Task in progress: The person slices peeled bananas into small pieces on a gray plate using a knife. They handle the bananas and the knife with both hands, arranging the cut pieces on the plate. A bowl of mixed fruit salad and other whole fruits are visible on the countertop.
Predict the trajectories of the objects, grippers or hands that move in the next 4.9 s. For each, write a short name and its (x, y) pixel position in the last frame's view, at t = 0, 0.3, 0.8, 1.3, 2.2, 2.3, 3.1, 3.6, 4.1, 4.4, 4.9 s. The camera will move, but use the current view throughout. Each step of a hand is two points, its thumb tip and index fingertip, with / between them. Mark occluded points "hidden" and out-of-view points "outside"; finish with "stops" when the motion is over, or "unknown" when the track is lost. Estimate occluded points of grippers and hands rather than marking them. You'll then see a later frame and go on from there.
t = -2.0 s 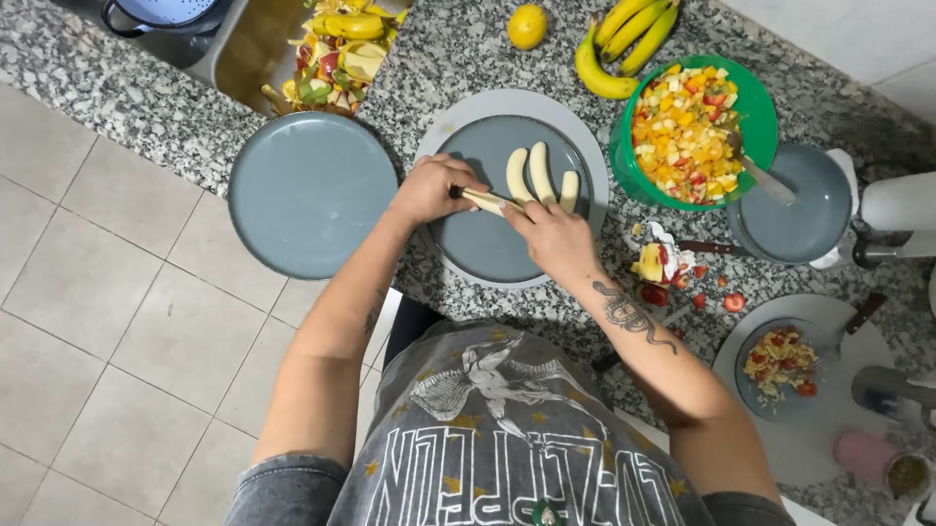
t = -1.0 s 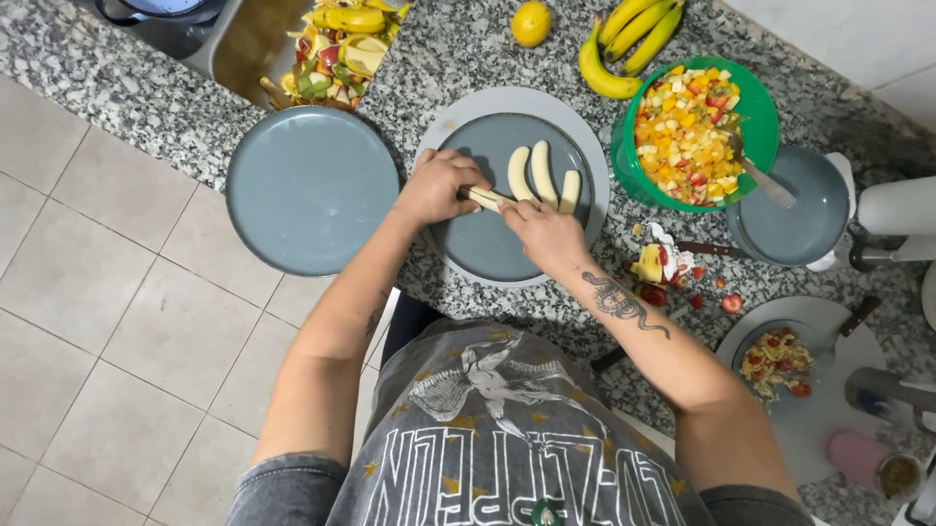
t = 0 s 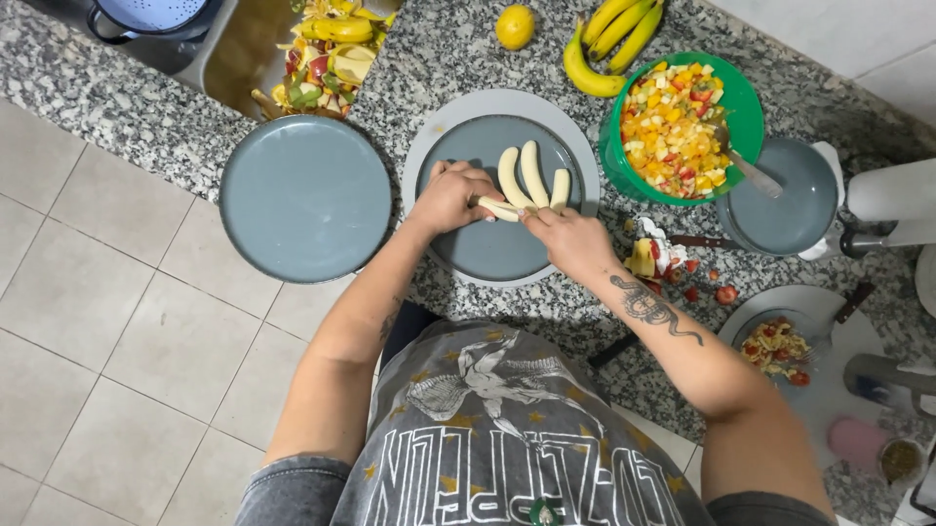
knife with pale yellow handle: (526, 213) (536, 220) (558, 233) (556, 241) (547, 219) (544, 227) (537, 202) (538, 231) (510, 209) (507, 205) (504, 202)
peeled banana half: (494, 212) (495, 212) (492, 209) (487, 206) (472, 200) (472, 200) (482, 207) (476, 194) (475, 186) stops
peeled banana half: (497, 205) (498, 205) (494, 204) (489, 201) (471, 174) (464, 172) (497, 154) stops
left hand: (496, 220)/(499, 201) (497, 220)/(499, 201) (490, 216)/(491, 199) (489, 223)/(485, 197) (472, 183)/(477, 167) (476, 181)/(479, 160) (474, 213)/(476, 201) (465, 209)/(464, 194) (472, 194)/(470, 182) stops
right hand: (553, 234)/(533, 224) (564, 245)/(544, 232) (594, 260)/(573, 246) (577, 257)/(559, 241) (567, 243)/(556, 227) (563, 252)/(552, 236) (556, 231)/(543, 208) (553, 261)/(541, 241) (522, 232)/(514, 212) stops

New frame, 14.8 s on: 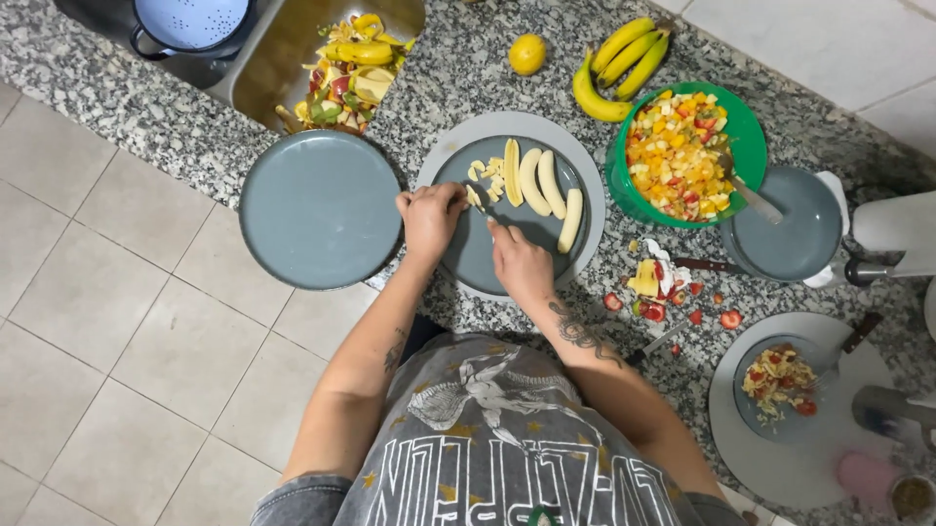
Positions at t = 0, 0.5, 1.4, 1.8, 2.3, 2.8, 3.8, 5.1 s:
knife with pale yellow handle: (487, 215) (494, 213) (501, 212) (502, 216) (510, 217) (559, 230) (583, 256) (571, 204)
peeled banana half: (471, 196) (474, 192) (482, 188) (486, 189) (495, 185) (498, 176) (478, 124) (478, 124)
peeled banana half: (512, 172) (512, 172) (512, 172) (512, 172) (512, 172) (512, 172) (515, 150) (474, 183)
gray plate: (510, 215) (510, 215) (510, 215) (510, 215) (510, 215) (510, 215) (510, 215) (504, 171)
round light gray mat: (510, 206) (510, 206) (510, 206) (510, 206) (510, 206) (510, 206) (510, 206) (507, 171)
left hand: (463, 205)/(462, 194) (469, 202)/(462, 192) (478, 201)/(473, 188) (480, 202)/(473, 190) (479, 192)/(476, 173) (502, 202)/(500, 188) (515, 149)/(515, 133) (429, 163)/(432, 139)
right hand: (499, 241)/(491, 226) (506, 237)/(498, 221) (512, 237)/(506, 221) (512, 245)/(507, 226) (522, 241)/(515, 226) (581, 249)/(574, 237) (559, 285)/(571, 289) (542, 234)/(553, 235)

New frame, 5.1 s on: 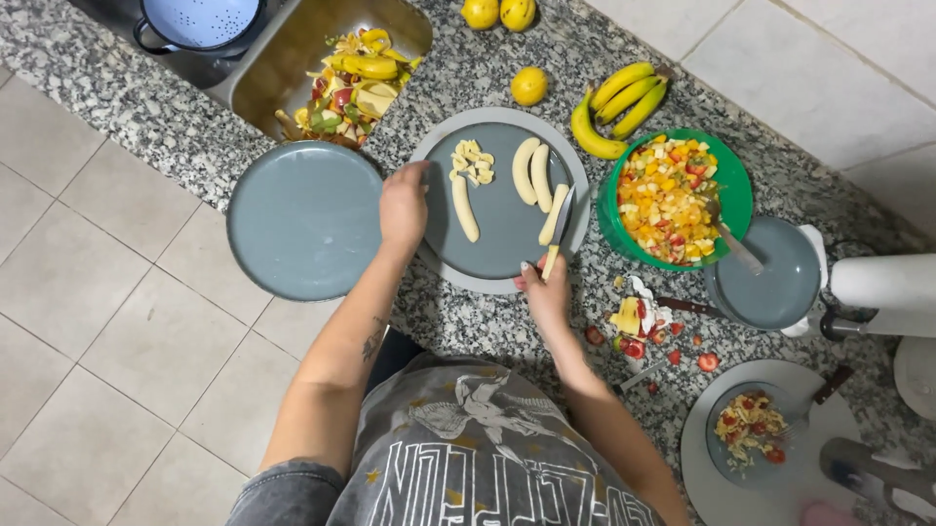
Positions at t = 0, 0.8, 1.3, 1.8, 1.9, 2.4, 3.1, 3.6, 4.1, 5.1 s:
knife with pale yellow handle: (557, 238) (510, 188) (496, 208) (490, 203) (488, 202) (484, 205) stops
peeled banana half: (464, 209) (466, 193) (472, 188) (472, 188) (473, 189) (471, 188) (468, 188) (463, 192) (463, 191) (451, 196)
left hand: (421, 186)/(425, 163) (458, 203)/(453, 186) (466, 198)/(465, 187) (465, 198)/(467, 186) (465, 198)/(466, 186) (464, 199)/(463, 187) (462, 200)/(459, 186) (458, 201)/(458, 185) (457, 202)/(458, 187) (446, 204)/(443, 190)
right hand: (527, 265)/(538, 266) (516, 200)/(515, 174) (507, 241)/(500, 212) (501, 236)/(494, 208) (500, 236)/(493, 209) (497, 239)/(489, 211) stops

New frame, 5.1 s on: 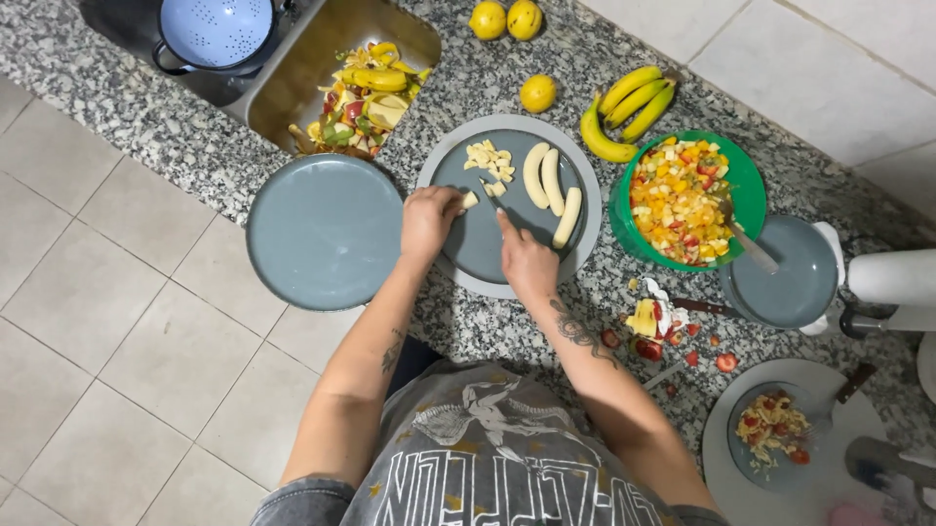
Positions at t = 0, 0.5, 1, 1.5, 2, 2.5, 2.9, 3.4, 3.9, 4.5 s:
knife with pale yellow handle: (496, 206) (496, 208) (492, 207) (488, 210) (488, 210) (496, 208) (482, 209) (481, 212) stops
right hand: (509, 240)/(502, 213) (508, 243)/(500, 216) (506, 242)/(498, 214) (501, 243)/(493, 215) (501, 242)/(492, 214) (508, 244)/(502, 217) (495, 243)/(487, 217) stops

